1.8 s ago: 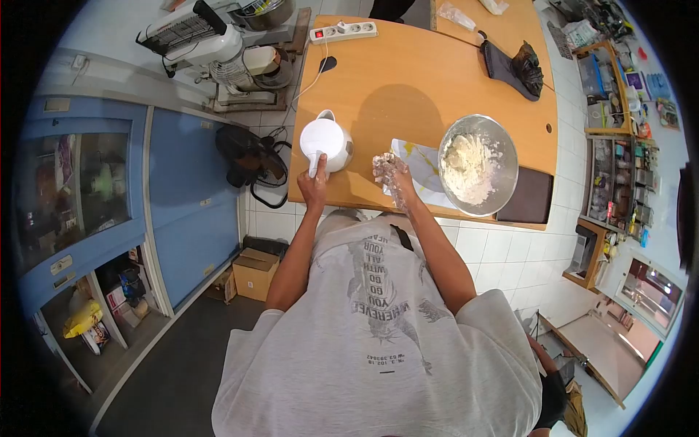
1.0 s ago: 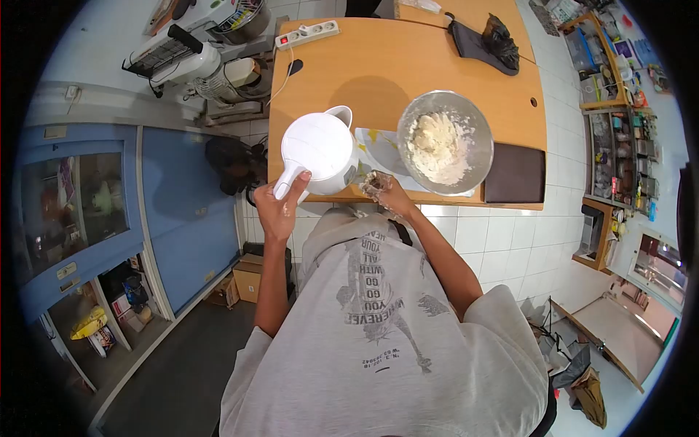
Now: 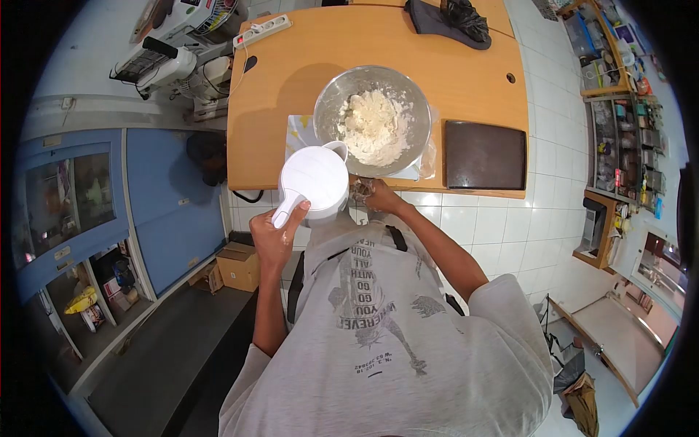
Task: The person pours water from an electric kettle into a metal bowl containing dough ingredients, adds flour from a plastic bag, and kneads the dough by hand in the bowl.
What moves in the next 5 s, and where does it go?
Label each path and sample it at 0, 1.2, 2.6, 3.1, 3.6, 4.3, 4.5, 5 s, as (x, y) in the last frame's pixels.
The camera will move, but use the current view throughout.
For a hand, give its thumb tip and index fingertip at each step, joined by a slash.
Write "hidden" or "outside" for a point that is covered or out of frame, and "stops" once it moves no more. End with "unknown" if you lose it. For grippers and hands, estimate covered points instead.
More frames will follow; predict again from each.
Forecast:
white electric kettle: (315, 182) (335, 186) (333, 187) (292, 190) (220, 178) (225, 137) (227, 133) (237, 129)
left hand: (305, 200)/(300, 210) (338, 188)/(325, 196) (334, 189)/(321, 199) (271, 197)/(269, 225) (197, 191)/(206, 214) (204, 141)/(214, 153) (209, 135)/(217, 151) (217, 132)/(225, 147)
right hand: (353, 196)/(349, 182) (363, 187)/(358, 166) (361, 187)/(360, 167) (339, 199)/(343, 186) (281, 175)/(283, 173) (253, 136)/(253, 135) (257, 128)/(255, 127) (274, 109)/(265, 111)

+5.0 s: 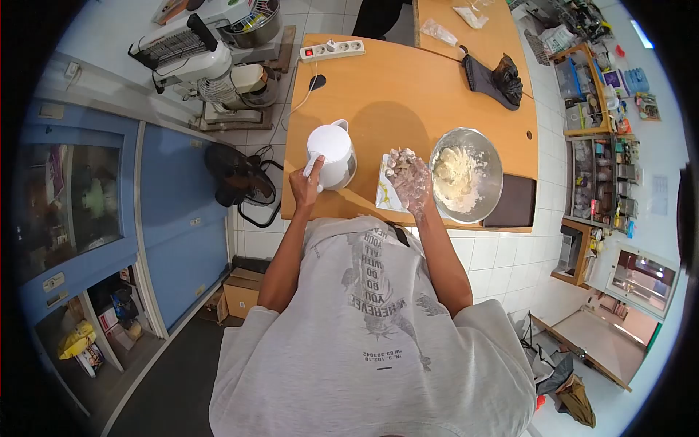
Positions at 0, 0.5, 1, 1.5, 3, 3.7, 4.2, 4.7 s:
left hand: (320, 155)/(319, 173) (329, 169)/(324, 182) (315, 156)/(310, 157) (447, 152)/(436, 139) (438, 166)/(435, 153) (441, 165)/(438, 156) stops
right hand: (416, 153)/(405, 151) (419, 152)/(410, 150) (472, 158)/(472, 151) (446, 178)/(447, 146) (469, 204)/(461, 180) (445, 185)/(444, 164) (475, 199)/(462, 174) (475, 201)/(465, 177)

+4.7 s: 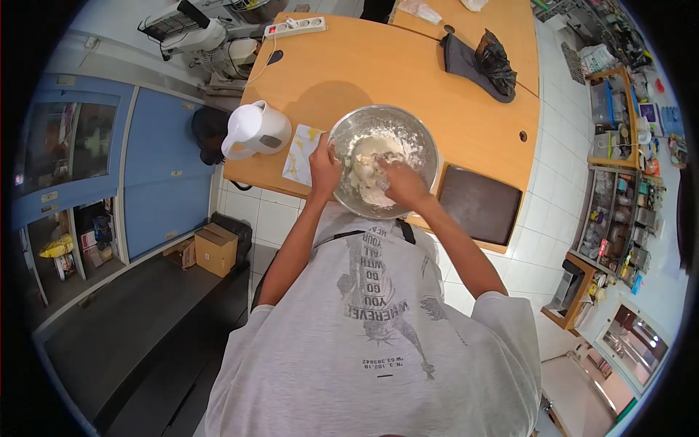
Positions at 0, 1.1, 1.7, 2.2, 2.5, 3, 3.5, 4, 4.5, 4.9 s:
right hand: (390, 186)/(379, 155) (404, 188)/(400, 156) (380, 206)/(391, 183) (377, 186)/(382, 165) (381, 208)/(374, 195) (384, 200)/(375, 181) (383, 181)/(378, 150) (374, 196)/(366, 168) (381, 167)/(388, 135) (382, 177)/(372, 146)

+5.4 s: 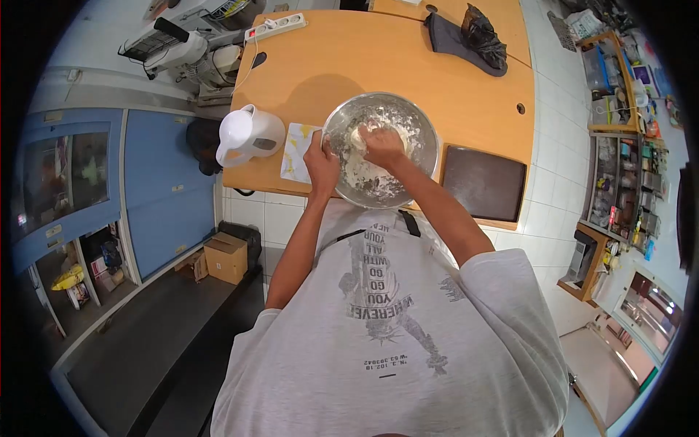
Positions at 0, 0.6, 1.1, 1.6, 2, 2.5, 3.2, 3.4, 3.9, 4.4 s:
left hand: (328, 136)/(329, 133) (328, 135)/(328, 129) (328, 137)/(326, 128) (328, 137)/(328, 133) (328, 136)/(329, 132) (329, 138)/(329, 133) (328, 138)/(327, 130) (328, 131)/(328, 118) (350, 106)/(355, 93) (325, 136)/(332, 109)
right hand: (367, 149)/(363, 131) (369, 177)/(363, 138) (381, 174)/(362, 146) (369, 173)/(354, 148) (359, 159)/(352, 138) (381, 175)/(365, 147) (377, 190)/(362, 163) (377, 180)/(364, 153) (378, 165)/(388, 130) (361, 180)/(361, 144)

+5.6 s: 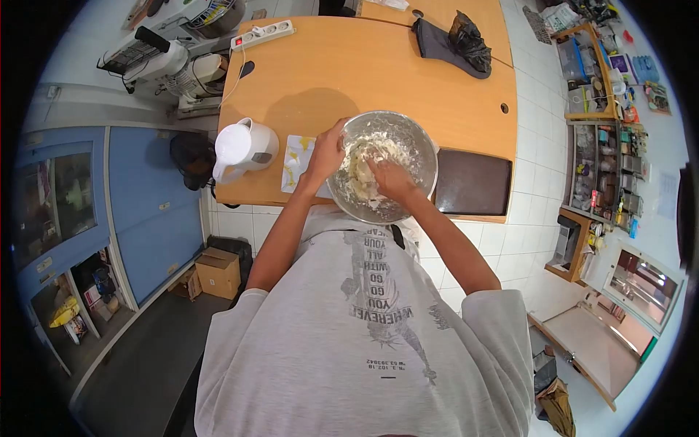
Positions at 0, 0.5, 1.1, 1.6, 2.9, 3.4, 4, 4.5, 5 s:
left hand: (338, 140)/(349, 115) (337, 140)/(348, 117) (352, 126)/(356, 113) (340, 137)/(343, 126) stops
right hand: (380, 183)/(368, 154) (368, 167)/(380, 141) (396, 189)/(388, 152) (374, 190)/(364, 159) (373, 189)/(369, 156) (378, 172)/(387, 143) (379, 196)/(376, 157) (361, 171)/(358, 142) (373, 166)/(397, 142)

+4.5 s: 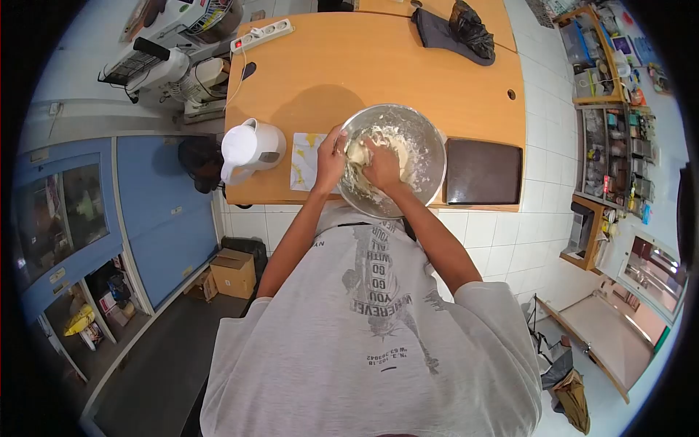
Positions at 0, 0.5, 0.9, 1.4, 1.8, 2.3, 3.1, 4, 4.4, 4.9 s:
lump of pale dough: (369, 156) (378, 155) (378, 162) (380, 171) (381, 172) (378, 164) (379, 161) (377, 161) (377, 158) (376, 164)
right hand: (368, 165)/(363, 135) (380, 159)/(403, 134) (392, 167)/(387, 131) (397, 190)/(386, 156) (396, 188)/(384, 156) (371, 187)/(367, 158) (394, 176)/(397, 140) (374, 175)/(371, 146) (374, 169)/(371, 138) (388, 190)/(376, 158)

